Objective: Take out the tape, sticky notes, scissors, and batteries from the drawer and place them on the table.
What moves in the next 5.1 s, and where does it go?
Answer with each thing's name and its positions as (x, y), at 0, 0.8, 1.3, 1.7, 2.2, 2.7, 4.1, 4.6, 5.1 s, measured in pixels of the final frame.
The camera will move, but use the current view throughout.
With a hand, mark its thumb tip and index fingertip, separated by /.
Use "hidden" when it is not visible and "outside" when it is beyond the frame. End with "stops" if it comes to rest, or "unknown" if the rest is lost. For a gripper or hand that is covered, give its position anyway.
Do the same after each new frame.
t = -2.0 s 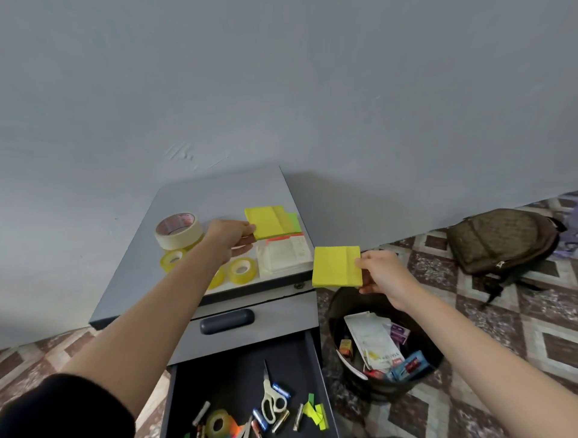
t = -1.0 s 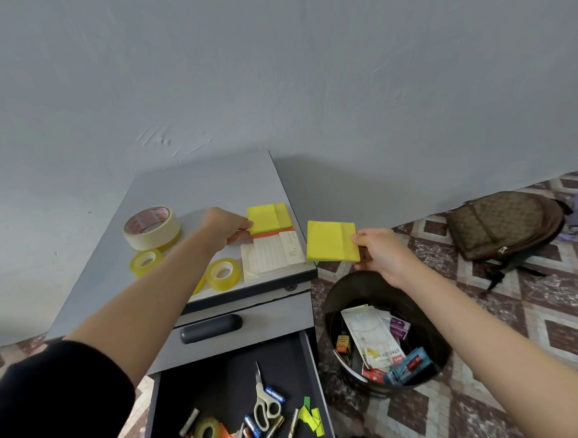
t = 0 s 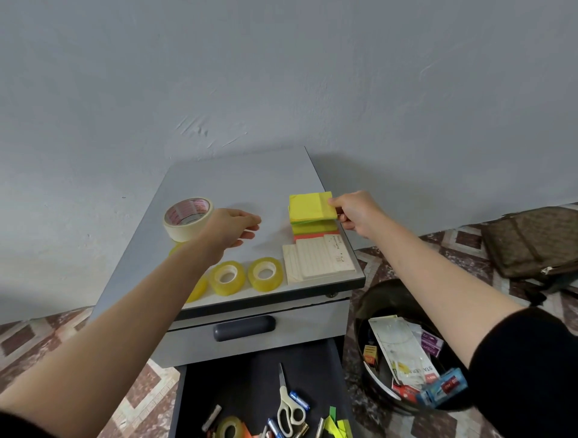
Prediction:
left hand: (258, 215)/(260, 220) (255, 226)/(258, 232) (207, 232)/(208, 230) (191, 339)/(192, 346) (162, 404)/(168, 410) (174, 431)/(183, 431) outside outside outside
right hand: (329, 204)/(336, 206) (324, 211)/(327, 206) (327, 213)/(324, 218) (268, 320)/(261, 314) (225, 322)/(215, 275) (238, 382)/(234, 386) (272, 425)/(268, 429) (275, 427)/(270, 433) outside

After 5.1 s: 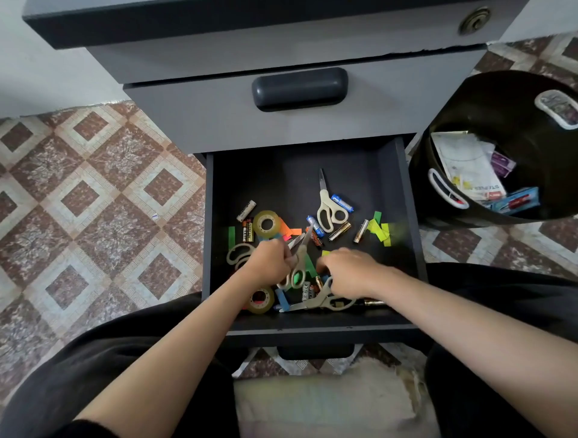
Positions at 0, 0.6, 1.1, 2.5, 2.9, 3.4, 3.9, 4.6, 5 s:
cream-handled scissors: (300, 259) (290, 239) (278, 223) outside outside outside outside stops
cream-handled scissors: (324, 299) (327, 296) (335, 259) outside outside outside outside outside outside
left hand: (294, 255)/(287, 263) (284, 232)/(284, 233) (269, 220)/(270, 215) outside outside outside outside outside outside
right hand: (334, 279)/(317, 270) (335, 286)/(333, 284) (344, 247)/(333, 248) outside outside outside outside outside outside

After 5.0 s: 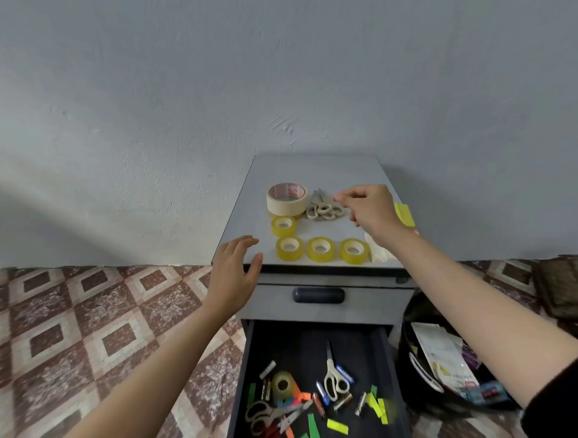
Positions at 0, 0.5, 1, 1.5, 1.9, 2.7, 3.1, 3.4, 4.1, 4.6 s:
cream-handled scissors: (265, 415) (265, 415) (278, 414) (277, 416) (277, 417) (271, 401) (283, 369) (300, 345) (323, 249) (349, 203)
cream-handled scissors: (333, 374) (333, 374) (333, 375) (335, 381) (335, 384) (328, 378) (329, 360) (338, 335) (378, 256) (404, 212)
left hand: (259, 253)/(255, 241) (270, 400)/(273, 385) (275, 410)/(268, 408) (261, 413)/(262, 403) (269, 416)/(263, 390) (269, 401)/(260, 395) (278, 382)/(272, 372) (294, 357)/(295, 350) (321, 259)/(311, 245) (344, 206)/(351, 204)
right hand: (336, 195)/(333, 199) (326, 373)/(332, 385) (338, 386)/(337, 389) (334, 389)/(341, 392) (329, 400)/(349, 379) (331, 398)/(337, 393) (334, 391)/(339, 385) (342, 367)/(348, 361) (386, 284)/(393, 280) (410, 230)/(414, 228)

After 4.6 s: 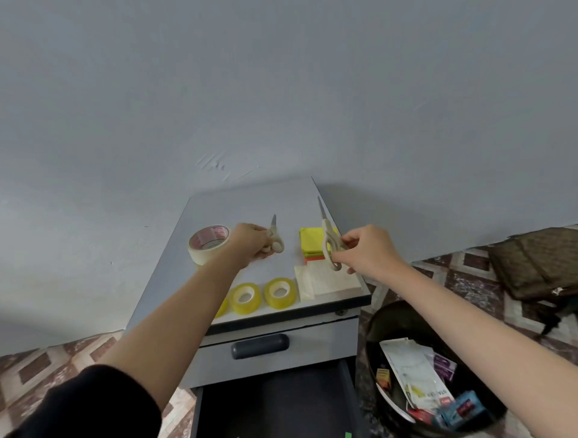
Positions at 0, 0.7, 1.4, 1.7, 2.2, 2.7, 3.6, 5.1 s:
cream-handled scissors: (274, 237) (287, 239) (253, 243) stops
cream-handled scissors: (329, 237) (332, 239) (277, 232) (275, 240) stops
left hand: (268, 242)/(272, 239) (275, 233)/(275, 235) (207, 233)/(215, 229) (185, 252)/(194, 245) (188, 260)/(197, 256) (190, 383)/(210, 385) outside outside
right hand: (330, 258)/(336, 254) (331, 255)/(334, 250) (271, 233)/(282, 228) (270, 235)/(278, 233) (278, 229)/(280, 231) (285, 340)/(271, 352) outside outside

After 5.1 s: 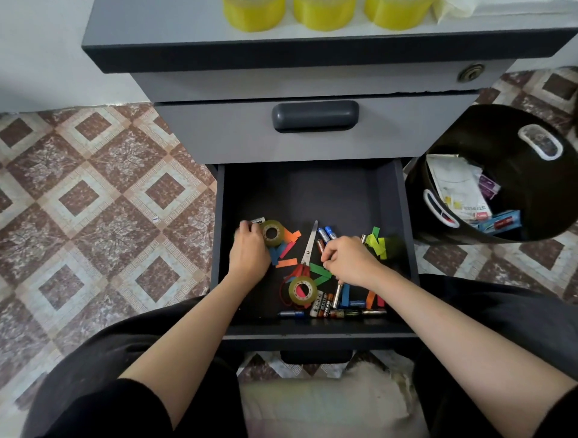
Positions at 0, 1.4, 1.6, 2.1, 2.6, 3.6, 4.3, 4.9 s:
red-handled scissors: (305, 262) (302, 262) (302, 262) (303, 261) (321, 264) (466, 2) outside outside
black and gold battery: hidden (271, 266) (267, 264) (262, 264) (260, 265) (245, 61) outside outside
left hand: (257, 244)/(255, 229) (278, 269)/(262, 270) (266, 271)/(258, 271) (261, 271)/(255, 276) (262, 266)/(257, 274) (243, 74)/(245, 83) outside outside
right hand: (329, 261)/(322, 262) (279, 285)/(310, 263) (280, 289)/(309, 260) (281, 294)/(311, 263) (300, 311)/(325, 276) (400, 132)/(445, 103) outside outside

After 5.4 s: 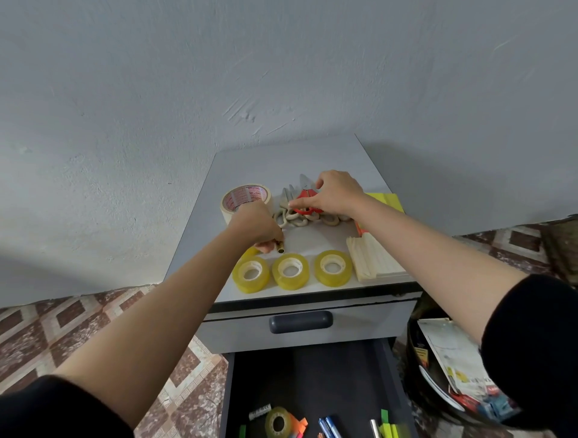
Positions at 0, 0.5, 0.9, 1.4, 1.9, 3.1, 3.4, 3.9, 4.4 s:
red-handled scissors: (307, 198) (304, 198) (301, 199) (301, 200) (300, 200) (300, 222) (300, 222) hidden hidden
black and gold battery: (280, 245) (271, 241) (274, 242) (271, 247) (263, 247) (263, 243) (263, 243) (263, 243) hidden
left hand: (275, 233)/(265, 237) (280, 241)/(254, 233) (278, 224)/(250, 228) (276, 231)/(258, 229) (264, 235)/(250, 228) outside outside (272, 427)/(275, 433) outside
right hand: (286, 203)/(317, 194) (306, 213)/(304, 200) (307, 208)/(303, 201) (305, 210)/(301, 203) (308, 210)/(302, 204) outside outside (307, 434)/outside (319, 427)/(314, 435)

